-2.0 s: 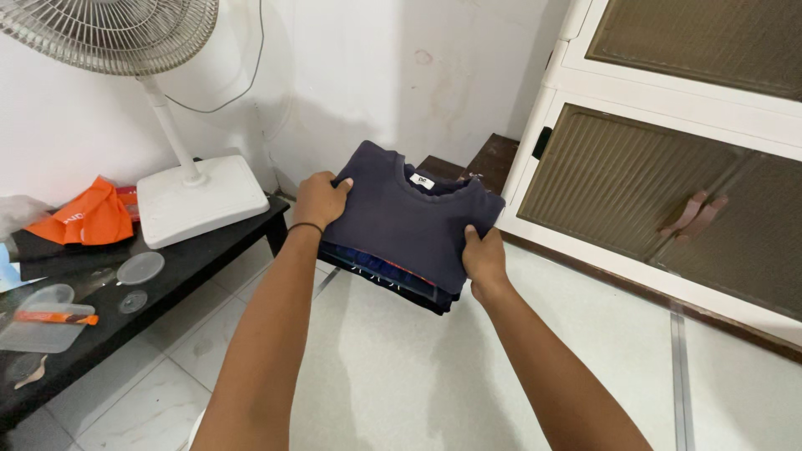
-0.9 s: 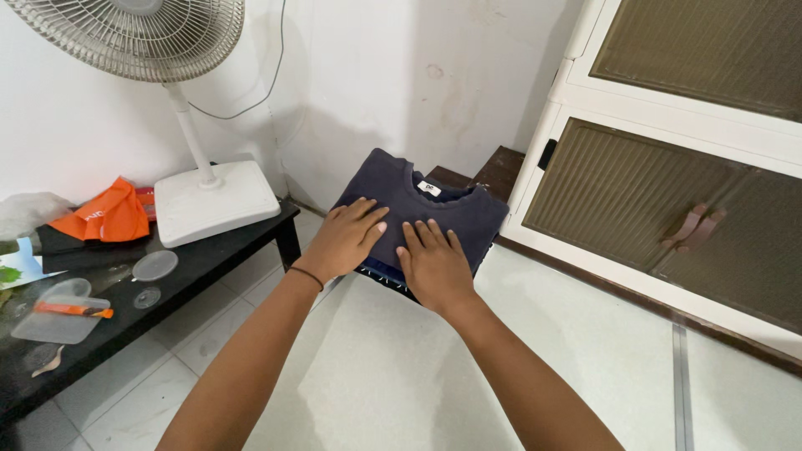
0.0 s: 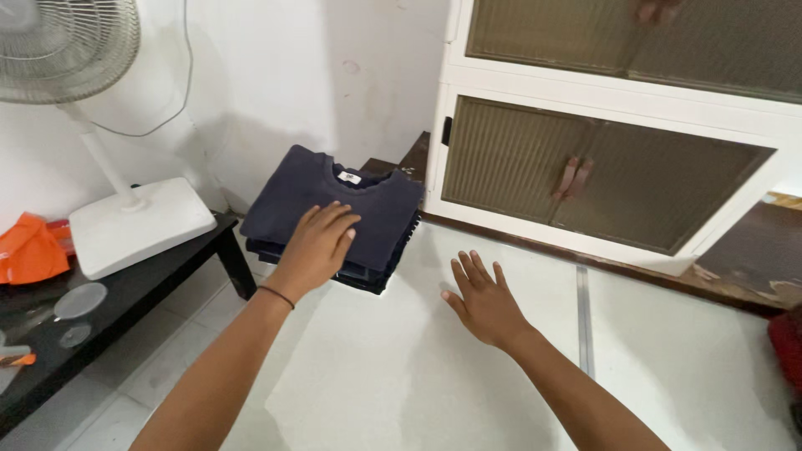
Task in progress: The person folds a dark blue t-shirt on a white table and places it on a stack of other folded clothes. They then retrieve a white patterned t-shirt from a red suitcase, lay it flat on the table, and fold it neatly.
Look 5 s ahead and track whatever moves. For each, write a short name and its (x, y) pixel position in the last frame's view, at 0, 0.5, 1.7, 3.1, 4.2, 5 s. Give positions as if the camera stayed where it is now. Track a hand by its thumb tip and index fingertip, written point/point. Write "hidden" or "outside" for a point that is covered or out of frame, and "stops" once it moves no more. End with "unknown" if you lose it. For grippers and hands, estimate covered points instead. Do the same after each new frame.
left hand: (350, 233)/(355, 218) (532, 346)/(545, 329) outside outside outside outside
right hand: (446, 295)/(457, 261) (586, 362)/(605, 328) outside outside outside outside

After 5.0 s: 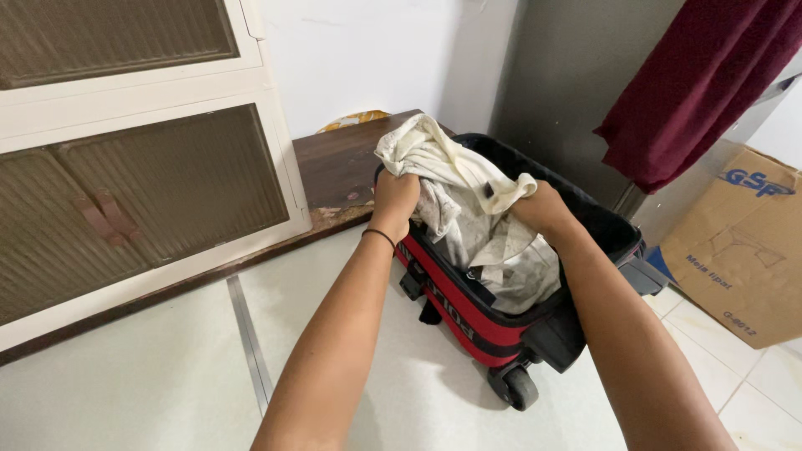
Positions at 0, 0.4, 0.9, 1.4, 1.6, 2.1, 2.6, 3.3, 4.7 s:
white patterned t-shirt: (466, 207) (485, 179) (426, 145) (299, 201) (266, 257) (142, 403) (169, 445) (246, 421) outside
left hand: (416, 157)/(424, 154) (458, 165)/(435, 113) (344, 117)/(336, 58) (217, 164)/(175, 115) (170, 220)/(134, 161) outside (34, 373)/(43, 339) (121, 327)/(114, 301) outside/(191, 428)
right hand: (495, 199)/(502, 196) (547, 140)/(564, 133) (482, 64)/(503, 69) (353, 120)/(353, 135) (319, 163)/(329, 169) (236, 308)/(236, 318) (242, 356)/(251, 357) (356, 316)/(370, 298) (276, 394)/(313, 376)

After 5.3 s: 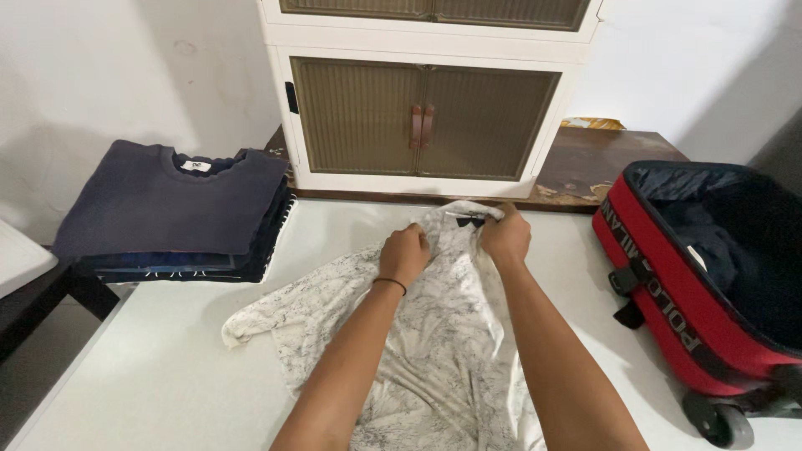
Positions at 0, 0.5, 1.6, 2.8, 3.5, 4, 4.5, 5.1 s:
white patterned t-shirt: (426, 338) (434, 350) (427, 343) (419, 355) (415, 363) (431, 360) (434, 367) (434, 371)
left hand: (424, 238)/(421, 238) (420, 267)/(410, 250) (408, 243)/(390, 196) (401, 265)/(387, 249) (334, 296)/(324, 287) (339, 246)/(338, 245) (349, 281)/(347, 276) (329, 287)/(318, 289)
right hand: (490, 218)/(497, 209) (467, 262)/(475, 244) (449, 271)/(454, 250) (448, 241)/(451, 217) (480, 244)/(478, 225) (505, 242)/(506, 226) (472, 260)/(476, 246) (423, 288)/(421, 275)

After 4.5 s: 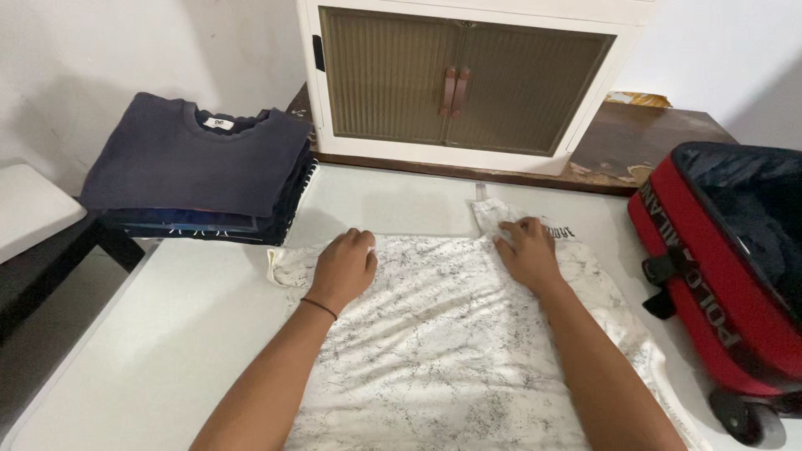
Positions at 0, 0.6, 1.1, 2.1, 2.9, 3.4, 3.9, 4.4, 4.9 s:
left hand: (370, 252)/(368, 247) (349, 257)/(339, 258) (380, 238)/(371, 228) (326, 238)/(318, 234) (326, 242)/(306, 254) (311, 248)/(316, 249) (278, 292)/(255, 286) (385, 249)/(375, 252) (391, 236)/(372, 222)
right hand: (497, 240)/(502, 225) (445, 264)/(443, 251) (458, 265)/(458, 243) (353, 271)/(349, 247) (359, 269)/(358, 246) (364, 261)/(359, 242) (360, 260)/(353, 237) (456, 236)/(456, 231) (547, 256)/(549, 239)

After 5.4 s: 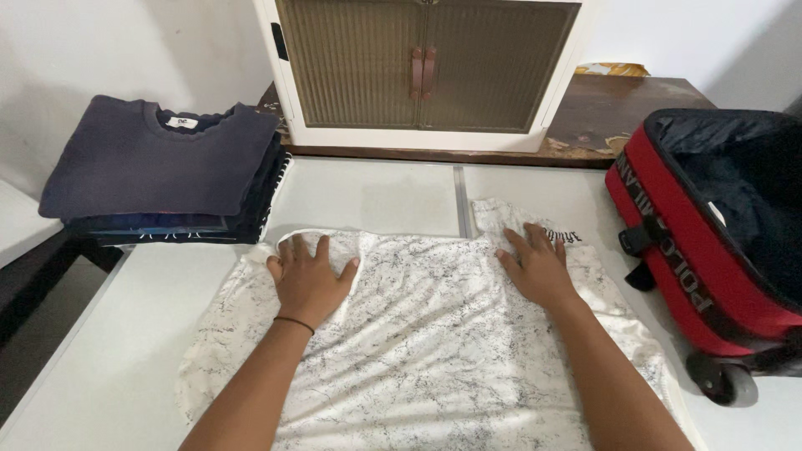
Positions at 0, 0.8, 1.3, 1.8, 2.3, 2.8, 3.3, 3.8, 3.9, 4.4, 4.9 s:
white patterned t-shirt: (432, 345) (404, 330) (422, 342) (424, 347) stops
left hand: (353, 261)/(323, 238) (481, 247)/(479, 242) (476, 251)/(476, 240) (475, 252)/(479, 247) (472, 251)/(474, 247) (470, 248)/(475, 244) (471, 247)/(475, 243) (477, 246)/(475, 242) (485, 251)/(474, 244) (488, 259)/(491, 236) (490, 267)/(488, 242)
right hand: (502, 255)/(509, 231) (514, 227)/(511, 200) (516, 232)/(522, 215) (520, 218)/(527, 210) (521, 252)/(516, 236) (522, 298)/(516, 278) (518, 285)/(508, 273) (521, 285)/(513, 281) (517, 262)/(516, 263) (528, 261)/(543, 266) (513, 260)/(517, 246)

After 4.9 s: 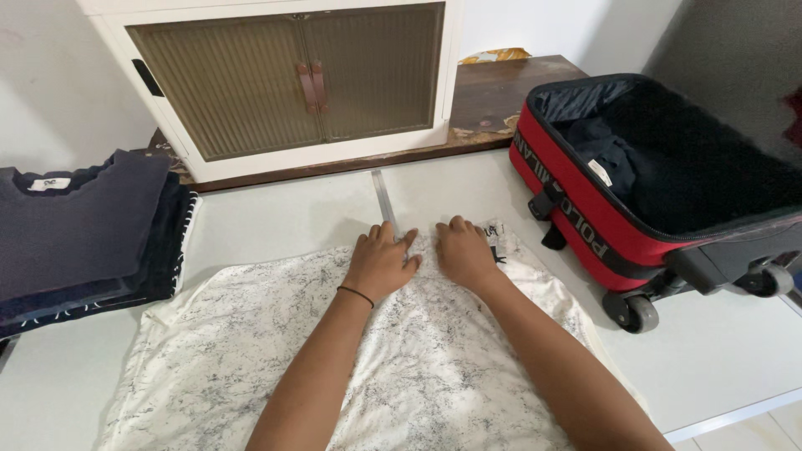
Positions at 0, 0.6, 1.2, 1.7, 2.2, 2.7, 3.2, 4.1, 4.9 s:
left hand: (418, 257)/(412, 233) (420, 258)/(412, 232) (399, 259)/(390, 230) (244, 277)/(241, 276) (253, 276)/(234, 263) (243, 275)/(228, 257) (342, 284)/(334, 263) (256, 281)/(247, 256) (323, 274)/(303, 249)
right hand: (439, 245)/(441, 231) (469, 238)/(488, 211) (438, 254)/(441, 227) (440, 249)/(440, 222) (440, 249)/(439, 222) (447, 254)/(454, 221) (361, 287)/(363, 254) (373, 292)/(373, 254) (382, 286)/(381, 251)

